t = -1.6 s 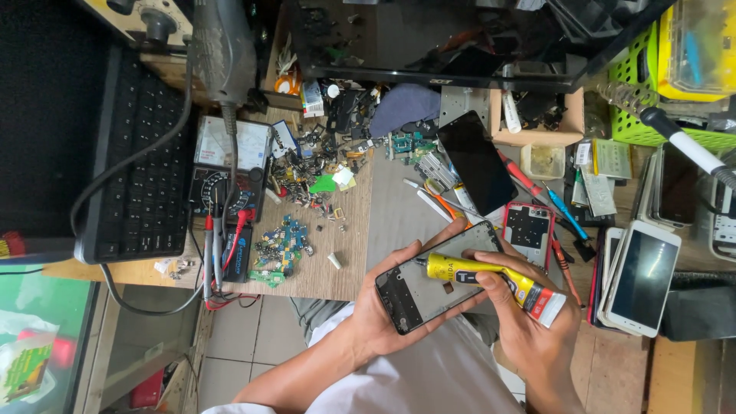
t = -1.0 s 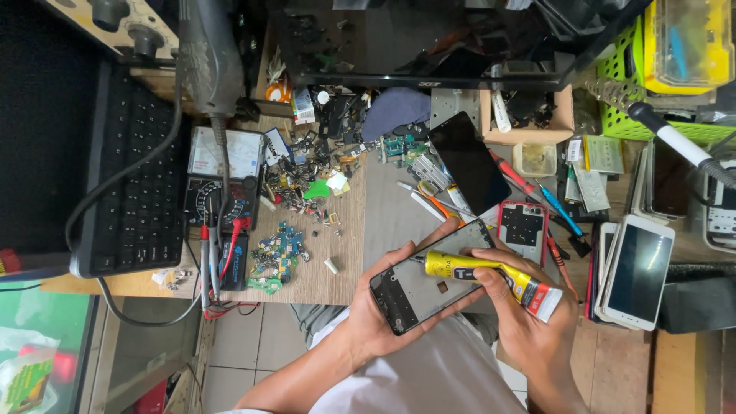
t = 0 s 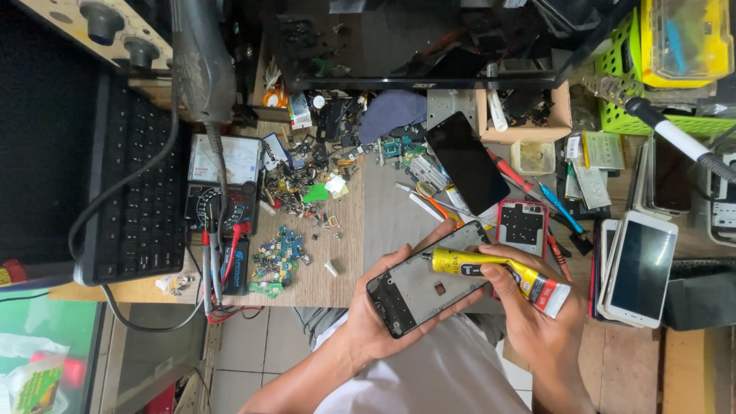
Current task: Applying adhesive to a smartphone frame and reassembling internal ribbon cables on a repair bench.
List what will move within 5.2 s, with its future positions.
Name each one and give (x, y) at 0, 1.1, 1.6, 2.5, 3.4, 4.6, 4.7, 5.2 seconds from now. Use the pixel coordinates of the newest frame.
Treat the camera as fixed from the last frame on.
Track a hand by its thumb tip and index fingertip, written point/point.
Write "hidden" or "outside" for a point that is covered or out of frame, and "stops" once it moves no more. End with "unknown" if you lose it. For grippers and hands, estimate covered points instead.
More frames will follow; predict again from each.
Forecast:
yellow adhesive tube: (501, 271) (514, 267) (517, 265) (520, 267) (532, 264) (544, 264) stops
right hand: (492, 267)/(486, 254) (505, 262)/(502, 249) (510, 261)/(508, 247) (511, 262)/(510, 249) (525, 259)/(521, 246) (537, 263)/(533, 247) (540, 264)/(537, 246) (542, 262)/(540, 245)

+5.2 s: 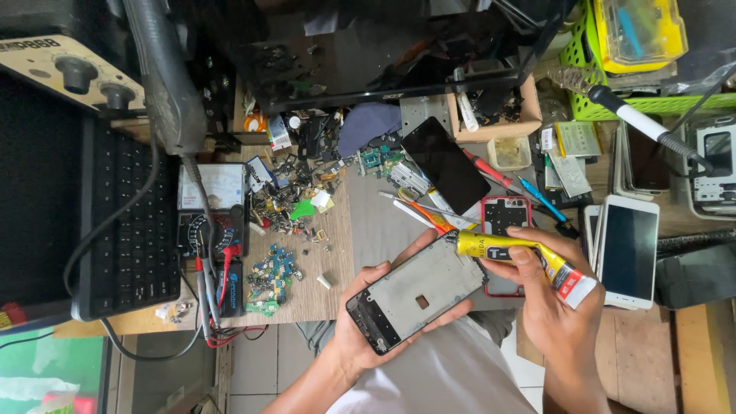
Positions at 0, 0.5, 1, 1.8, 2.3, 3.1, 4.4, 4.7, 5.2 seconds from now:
gray smartphone frame: (415, 293) (414, 293) (415, 294) (415, 295) (413, 297) (415, 301) (422, 307) (429, 315) (424, 299)
yellow adhesive tube: (526, 253) (527, 252) (530, 254) (537, 256) (530, 258) (530, 260) (519, 264) (507, 265) (512, 265)
left hand: (390, 262)/(433, 235) (390, 263)/(433, 235) (391, 266)/(432, 237) (389, 268)/(430, 234) (386, 272)/(430, 234) (389, 277)/(431, 236) (397, 297)/(431, 237) (397, 306)/(426, 229) (361, 234)/(420, 216)
right hand: (520, 253)/(517, 236) (521, 255)/(518, 236) (525, 253)/(523, 236) (532, 254)/(532, 237) (524, 257)/(523, 240) (522, 259)/(519, 243) (511, 266)/(518, 247) (499, 266)/(504, 246) (510, 261)/(512, 246)

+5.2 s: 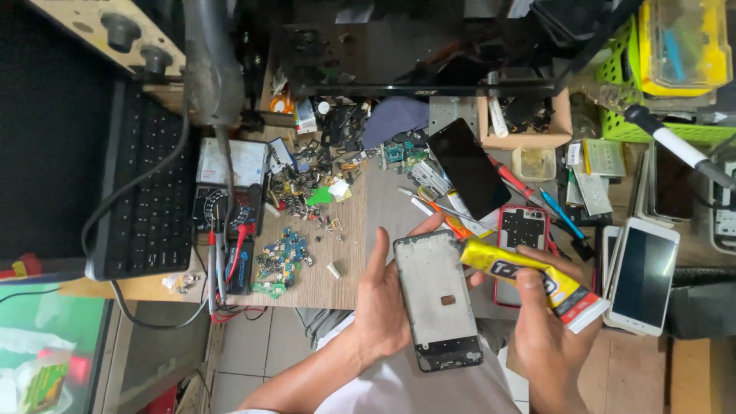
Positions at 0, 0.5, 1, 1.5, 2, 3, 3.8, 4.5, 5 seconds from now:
yellow adhesive tube: (530, 276) (489, 268) (480, 260) (479, 259) (480, 259) (481, 262) (483, 263) (491, 263) (495, 262)
left hand: (381, 228)/(440, 216) (393, 227)/(453, 214) (393, 226)/(451, 213) (393, 225)/(452, 212) (394, 226)/(451, 212) stops
right hand: (529, 272)/(532, 257) (479, 265)/(477, 248) (472, 260)/(468, 244) (472, 259)/(468, 243) (473, 259)/(470, 242) (473, 261)/(471, 244) (477, 263)/(476, 246) (484, 265)/(483, 249) (488, 265)/(488, 246)

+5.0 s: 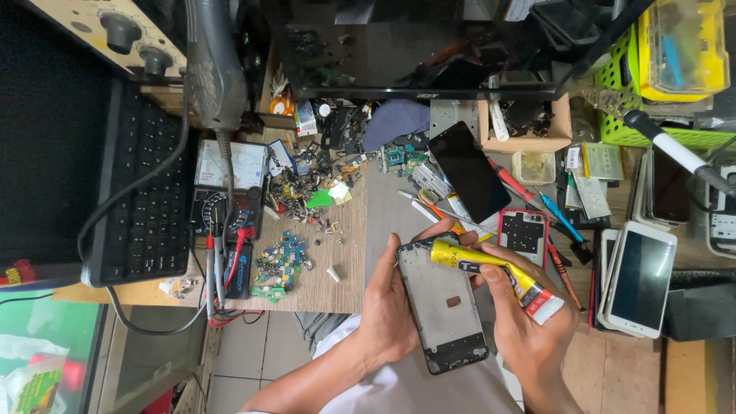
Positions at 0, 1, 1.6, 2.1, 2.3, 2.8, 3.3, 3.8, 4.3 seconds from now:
yellow adhesive tube: (497, 268) (509, 270) (514, 268) (516, 268) (518, 268) (521, 269) (526, 272) stops
right hand: (490, 271)/(490, 251) (501, 270)/(501, 256) (505, 267)/(505, 254) (511, 267)/(510, 256) (511, 269)/(509, 258) (515, 269)/(514, 256) (521, 271)/(520, 258) stops

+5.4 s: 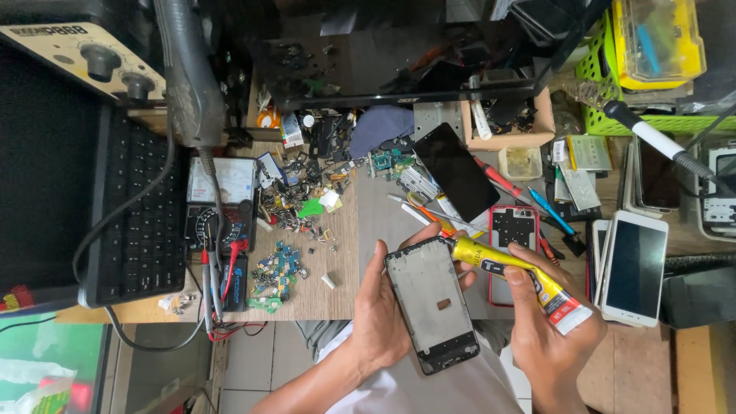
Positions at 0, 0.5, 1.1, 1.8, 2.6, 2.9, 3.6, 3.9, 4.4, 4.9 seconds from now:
gray smartphone frame: (431, 305) (426, 303) (396, 274) (379, 258) stops
yellow adhesive tube: (521, 270) (533, 272) (516, 267) (468, 270) (372, 309) (299, 331) (342, 303) (364, 305) (365, 334) (367, 340)
small white tube cap: (328, 281) (328, 281) (328, 281) (328, 281) (328, 281) (328, 281) (382, 261) (400, 254) (406, 262) (406, 266)
left hand: (381, 240)/(439, 228) (372, 240)/(429, 225) (372, 235)/(341, 200) (431, 270)/(419, 245) (358, 305)/(346, 267) (279, 320)/(262, 288) (343, 306)/(333, 266) (363, 301)/(368, 267) (360, 305)/(361, 259) (366, 310)/(378, 283)
right hand: (516, 270)/(517, 255) (527, 265)/(529, 254) (512, 260)/(518, 245) (516, 287)/(455, 263) (415, 341)/(379, 318) (350, 304)/(343, 280) (388, 265)/(384, 255) (403, 259)/(397, 251) (408, 263)/(401, 258) (408, 266)/(399, 264)

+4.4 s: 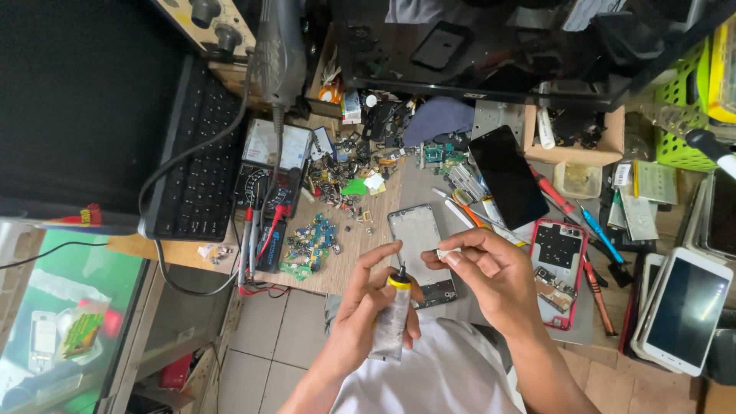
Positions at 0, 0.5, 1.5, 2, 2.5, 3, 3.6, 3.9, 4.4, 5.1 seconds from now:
yellow adhesive tube: (392, 316) (394, 322) (401, 339) (403, 343) (414, 331) (386, 334) (364, 324) (381, 289) (362, 138) hidden
small white tube cap: (446, 254) (445, 259) (437, 281) (440, 286) (461, 303) (423, 305) (410, 301) (412, 282) (396, 159) hidden
left hand: (392, 287)/(400, 244) (398, 293)/(413, 270) (410, 308)/(412, 246) (417, 315)/(412, 248) (436, 341)/(414, 246) (404, 334)/(392, 253) (382, 326)/(396, 242) (403, 298)/(384, 209) (326, 249)/(319, 218) (317, 287)/(324, 258)
right hand: (448, 256)/(441, 250) (446, 259)/(437, 255) (442, 281)/(429, 275) (447, 284)/(430, 284) (470, 300)/(457, 295) (423, 302)/(430, 309) (409, 296)/(423, 315) (415, 268)/(425, 291) (396, 166)/(399, 162) (356, 161)/(379, 167)

